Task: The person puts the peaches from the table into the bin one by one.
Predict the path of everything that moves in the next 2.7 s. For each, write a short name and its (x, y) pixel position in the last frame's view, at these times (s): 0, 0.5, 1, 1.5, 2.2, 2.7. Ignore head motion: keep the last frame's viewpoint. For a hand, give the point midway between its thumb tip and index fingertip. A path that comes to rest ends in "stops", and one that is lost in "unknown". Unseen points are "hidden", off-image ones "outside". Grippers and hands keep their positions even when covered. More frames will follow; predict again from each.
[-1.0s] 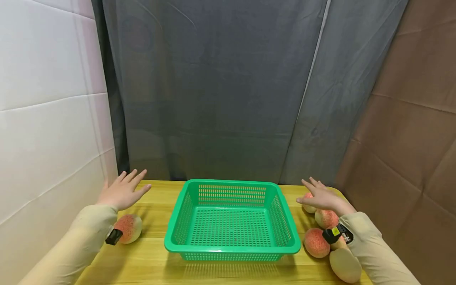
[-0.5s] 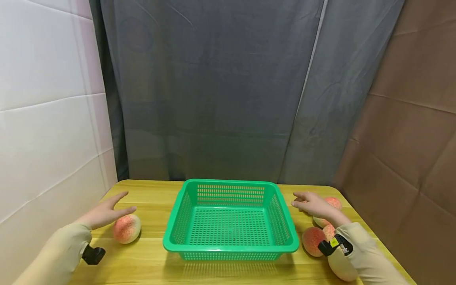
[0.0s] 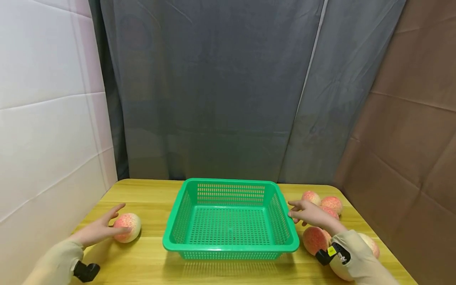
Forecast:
pink and cream peach: (128, 228) (128, 227) (128, 227) (128, 214) (152, 186) (184, 179)
left hand: (118, 215) (118, 220) (120, 220) (123, 207) (148, 182) (179, 177)

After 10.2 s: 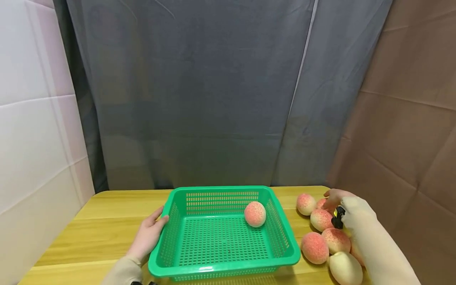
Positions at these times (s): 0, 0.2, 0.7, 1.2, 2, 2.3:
pink and cream peach: (324, 206) (324, 206) (324, 205) (325, 206) (333, 199) hidden
right hand: (313, 202) (312, 202) (311, 203) (314, 208) (322, 198) unknown

